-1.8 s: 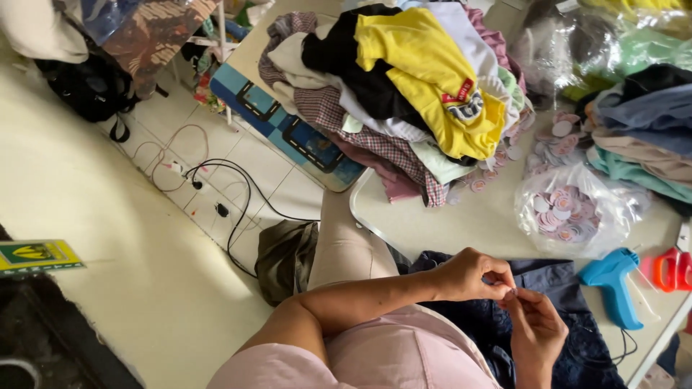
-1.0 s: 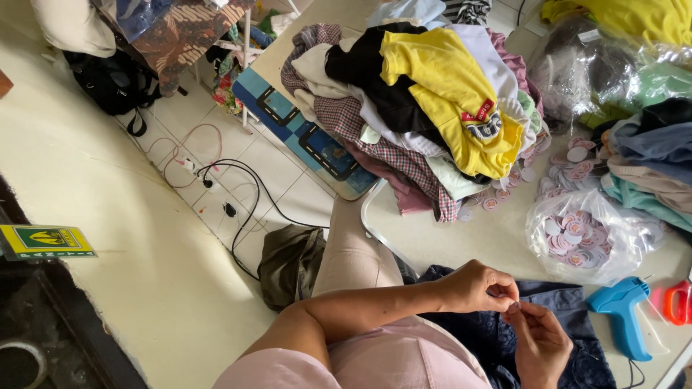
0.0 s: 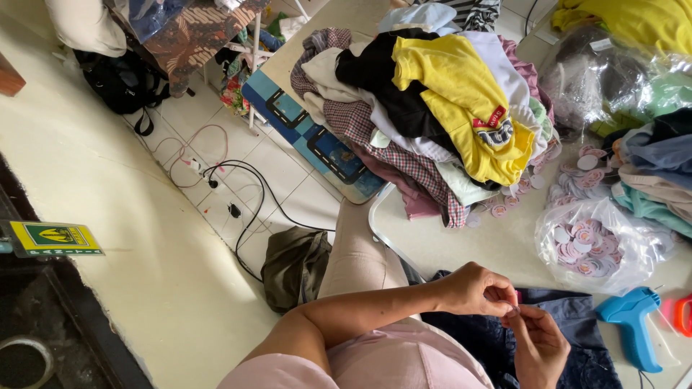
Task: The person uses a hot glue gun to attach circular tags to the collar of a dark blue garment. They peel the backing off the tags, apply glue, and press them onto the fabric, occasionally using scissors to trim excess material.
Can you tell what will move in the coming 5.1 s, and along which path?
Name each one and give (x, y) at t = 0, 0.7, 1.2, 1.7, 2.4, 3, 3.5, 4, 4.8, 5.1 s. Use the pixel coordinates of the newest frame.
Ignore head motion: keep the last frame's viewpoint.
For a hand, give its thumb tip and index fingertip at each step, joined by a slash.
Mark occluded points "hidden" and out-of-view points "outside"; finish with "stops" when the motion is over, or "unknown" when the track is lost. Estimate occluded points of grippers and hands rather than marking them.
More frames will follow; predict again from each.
round paper tag with string: hidden (512, 315) (512, 321) (514, 326) (514, 332) (511, 336) (514, 329) (519, 330) (548, 309) (540, 314)
left hand: (510, 311)/(513, 309) (514, 314)/(517, 308) (513, 318)/(518, 313) (520, 322)/(527, 321) (528, 329)/(531, 327) (520, 330)/(524, 328) (516, 324)/(519, 322) (522, 324)/(527, 320) (508, 304)/(511, 300) (527, 323)/(533, 319)
right hand: (511, 310)/(513, 308) (513, 316)/(514, 311) (521, 320)/(513, 309) (521, 326)/(509, 322) (522, 328)/(509, 325) (516, 329)/(509, 332) (521, 320)/(508, 324) (533, 317)/(525, 319) (567, 332)/(561, 335) (540, 330)/(535, 333)

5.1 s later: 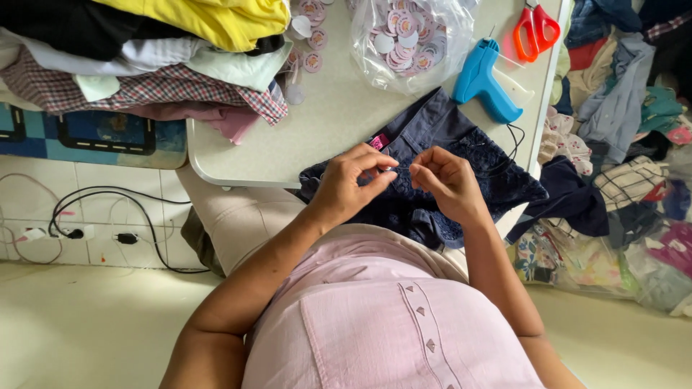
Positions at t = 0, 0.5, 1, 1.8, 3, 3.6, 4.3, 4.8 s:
dark blue lace garment with pink label: (424, 178) (424, 178) (424, 178) (415, 197) (411, 211) (412, 225) (403, 288) (401, 219)
round paper tag with string: (404, 152) (398, 168) (393, 184) (410, 162) hidden hidden hidden (478, 127)
left hand: (395, 174)/(397, 165) (398, 169)/(399, 165) (399, 164)/(396, 171) (389, 140)/(377, 133) (393, 179)/(399, 177) (393, 204)/(399, 191) (473, 209)/(474, 209) (434, 161)/(428, 147)
right hand: (413, 167)/(412, 172) (406, 160)/(403, 163) (399, 173)/(401, 159) (403, 147)/(404, 147) (409, 148)/(408, 150) (399, 165)/(397, 167) (543, 118)/(532, 133) (464, 108)/(468, 106)

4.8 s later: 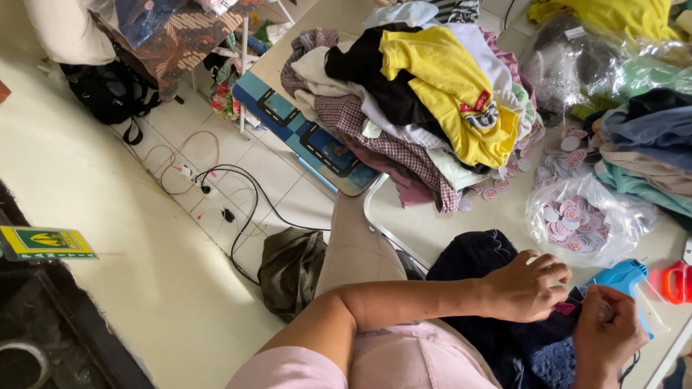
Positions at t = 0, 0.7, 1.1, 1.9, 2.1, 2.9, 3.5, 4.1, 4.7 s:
dark blue lace garment with pink label: (521, 330) (518, 324) (518, 323) (520, 329) (520, 332) (530, 331) (537, 331) stops
round paper tag with string: (603, 312) (570, 302) hidden hidden hidden hidden (558, 334) hidden hidden
left hand: (555, 311)/(554, 298) (529, 293)/(535, 291) (532, 296)/(531, 298) (536, 308)/(541, 311) (534, 313)/(541, 315) (529, 292)/(538, 297) (527, 294)/(536, 298) (523, 294)/(533, 299) (519, 294)/(529, 299)
right hand: (598, 290)/(601, 291) (559, 285)/(560, 284) (569, 283)/(569, 284) (549, 323)/(539, 315) (551, 328)/(541, 325) (550, 297)/(554, 296) (546, 301)/(545, 302) (540, 301)/(539, 300) (554, 299)/(550, 299)

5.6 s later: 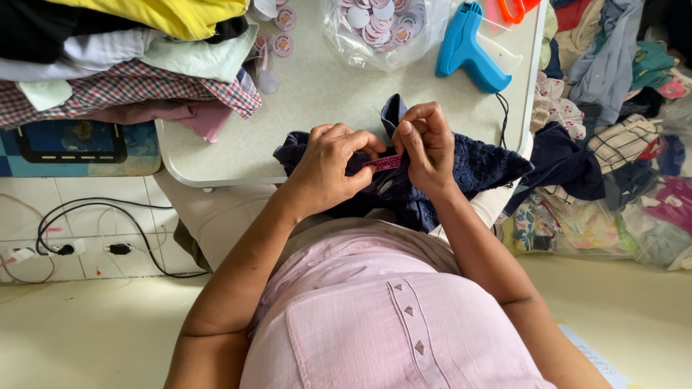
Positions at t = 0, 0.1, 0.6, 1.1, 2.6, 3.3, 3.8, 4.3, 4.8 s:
dark blue lace garment with pink label: (404, 179) (408, 178) (412, 175) (410, 172) (411, 168) stops
blue tagging gun: (468, 48) (468, 48) (468, 48) (468, 48) (472, 42) (450, 202) (421, 204) stops
left hand: (374, 170)/(380, 157) (378, 167)/(380, 158) (371, 152)/(375, 151) (365, 151)/(372, 155) (370, 162)/(375, 153) (366, 168)/(382, 150) stops
right hand: (406, 123)/(402, 122) (404, 122)/(401, 121) (423, 84)/(423, 86) (414, 121)/(412, 123) (475, 72)/(495, 32) (429, 236)/(422, 207) (410, 227)/(406, 207) stops

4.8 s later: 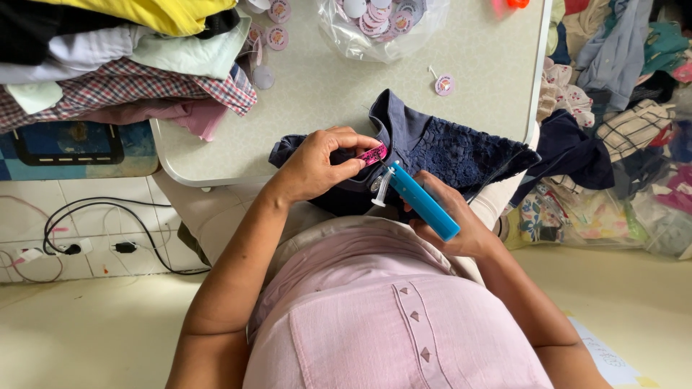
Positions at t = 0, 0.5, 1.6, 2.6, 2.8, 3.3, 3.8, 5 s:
dark blue lace garment with pink label: (414, 158) (415, 157) (417, 155) (425, 173) (427, 173) (425, 169) (404, 166) (416, 159)
blue tagging gun: (423, 201) (419, 199) (414, 198) (418, 205) (420, 212) (419, 213) (511, 193) (512, 51)
left hand: (364, 167)/(380, 148) (364, 167)/(380, 148) (366, 156)/(362, 147) (369, 153)/(378, 146) (370, 153)/(381, 145) (372, 157)/(375, 150) (355, 143)/(362, 138) (353, 143)/(362, 134)
right hand: (413, 221)/(408, 201) (411, 221)/(405, 199) (402, 213)/(400, 193) (398, 187)/(388, 183) (400, 187)/(391, 185) (399, 190)/(385, 186) (449, 191)/(447, 169) (448, 73)/(457, 65)

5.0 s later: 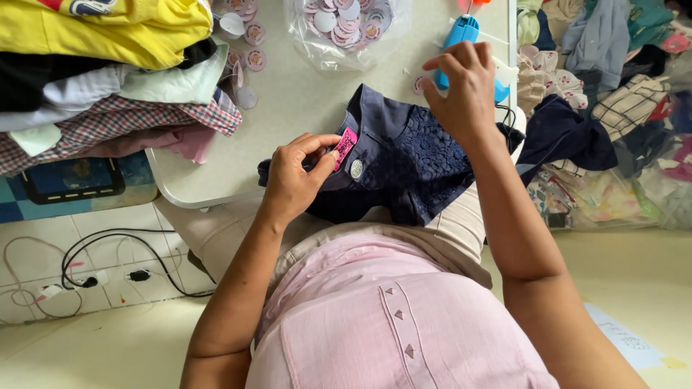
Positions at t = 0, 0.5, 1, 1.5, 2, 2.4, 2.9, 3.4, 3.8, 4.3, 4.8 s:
round paper tag with string: (421, 85) (421, 85) (421, 85) (429, 93) (392, 167) (391, 167) hidden hidden hidden hidden hidden
left hand: (335, 153)/(343, 143) (335, 152)/(341, 141) (335, 143)/(337, 128) (339, 144)/(341, 131) (374, 164)/(378, 151) (378, 166)/(381, 162) (349, 150)/(333, 140) (354, 168)/(359, 156) (354, 174)/(361, 157) (352, 174)/(360, 156) (335, 165)/(358, 156)
right hand: (423, 76)/(430, 68) (417, 70)/(426, 75) (416, 93)/(433, 74) (416, 94)/(425, 91) (399, 165)/(403, 155) (384, 177)/(381, 161) (381, 143)/(379, 144) (367, 159)/(369, 160) (360, 163)/(363, 162) (357, 162)/(360, 162) (354, 160)/(358, 161)

